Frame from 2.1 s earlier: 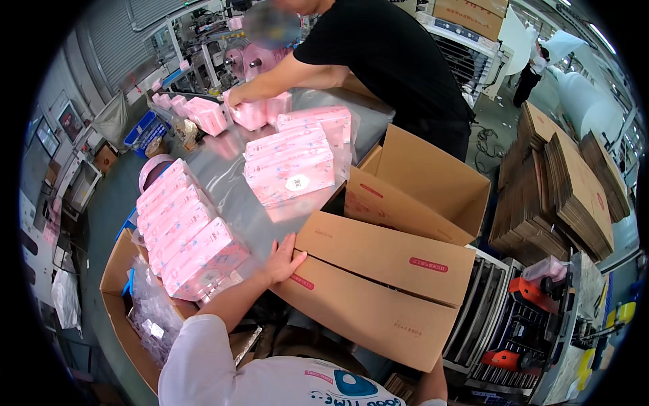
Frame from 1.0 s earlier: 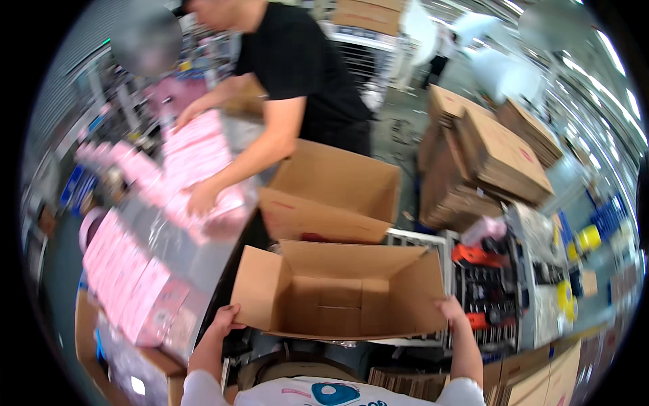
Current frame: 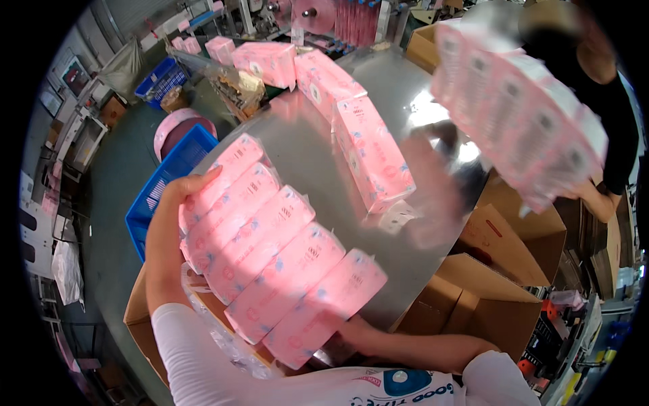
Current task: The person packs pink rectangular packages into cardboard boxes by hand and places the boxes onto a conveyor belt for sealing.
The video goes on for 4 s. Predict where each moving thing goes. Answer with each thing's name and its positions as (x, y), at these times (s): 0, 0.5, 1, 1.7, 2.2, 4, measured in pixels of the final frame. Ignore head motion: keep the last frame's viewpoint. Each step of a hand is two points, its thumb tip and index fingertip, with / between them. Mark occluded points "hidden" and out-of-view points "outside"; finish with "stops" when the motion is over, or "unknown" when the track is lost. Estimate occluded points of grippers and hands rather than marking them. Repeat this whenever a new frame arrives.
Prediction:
bunch of five pink packages: (274, 254) (334, 256) (475, 322) (457, 316) (431, 319) (453, 328)
left hand: (221, 169)/(213, 185) (243, 236)/(250, 233) (425, 337)/(429, 325) (430, 325)/(442, 302) (421, 310)/(424, 285) (462, 313)/(458, 308)
right hand: (323, 314)/(321, 307) (423, 233)/(412, 241) (510, 355)/(508, 344) (464, 327)/(481, 310) (448, 318)/(461, 309) (468, 315)/(463, 311)

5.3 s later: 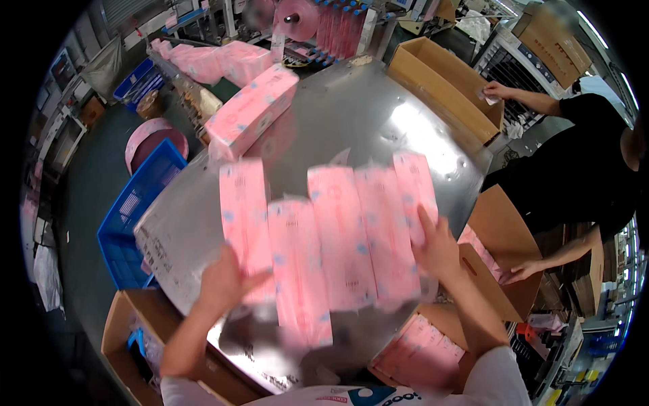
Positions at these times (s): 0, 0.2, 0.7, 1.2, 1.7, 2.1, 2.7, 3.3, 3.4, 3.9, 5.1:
brown cardboard box: (434, 343) (434, 343) (434, 343) (434, 343) (434, 343) (441, 366) (482, 375) (485, 373) (494, 367) (539, 360) (541, 397)
bunch of five pink packages: (330, 244) (333, 334) (359, 326) (440, 365) (443, 364) (436, 362) (458, 364) (463, 361) hidden hidden hidden
left hand: (269, 277)/(232, 260) (263, 384)/(235, 366) (263, 310)/(266, 299) (397, 364)/(400, 349) (419, 359)/(441, 333) (401, 366)/(397, 346) (447, 378)/(449, 355) (449, 337)/(443, 319) (438, 350)/(430, 334) (500, 332)/(497, 316) (404, 347)/(396, 342)
right hand: (414, 245)/(424, 207) (419, 341)/(438, 306) (460, 316)/(452, 302) (460, 405)/(461, 396) (461, 377)/(490, 364) (481, 385)/(489, 381) (467, 394)/(471, 387) (475, 385)/(480, 397) (490, 373)/(497, 383) (516, 354)/(524, 349) unknown

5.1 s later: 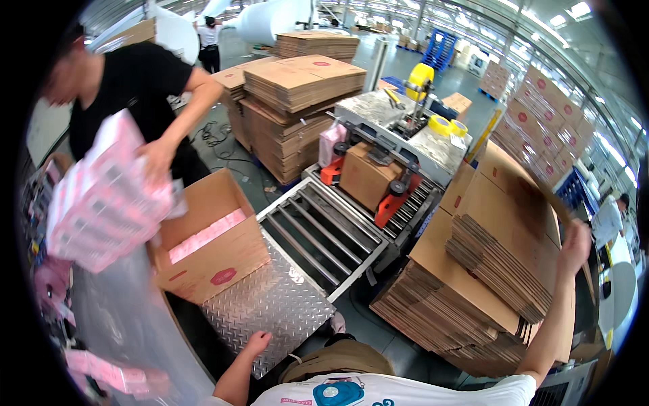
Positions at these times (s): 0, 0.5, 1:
flattened cardboard box: (532, 193) (338, 249) (268, 276)
left hand: (270, 334)/(269, 337) (225, 336)/(185, 309) (222, 302)/(207, 284)
right hand: (574, 226)/(575, 221) (565, 126)/(529, 118) (317, 212)/(332, 187)

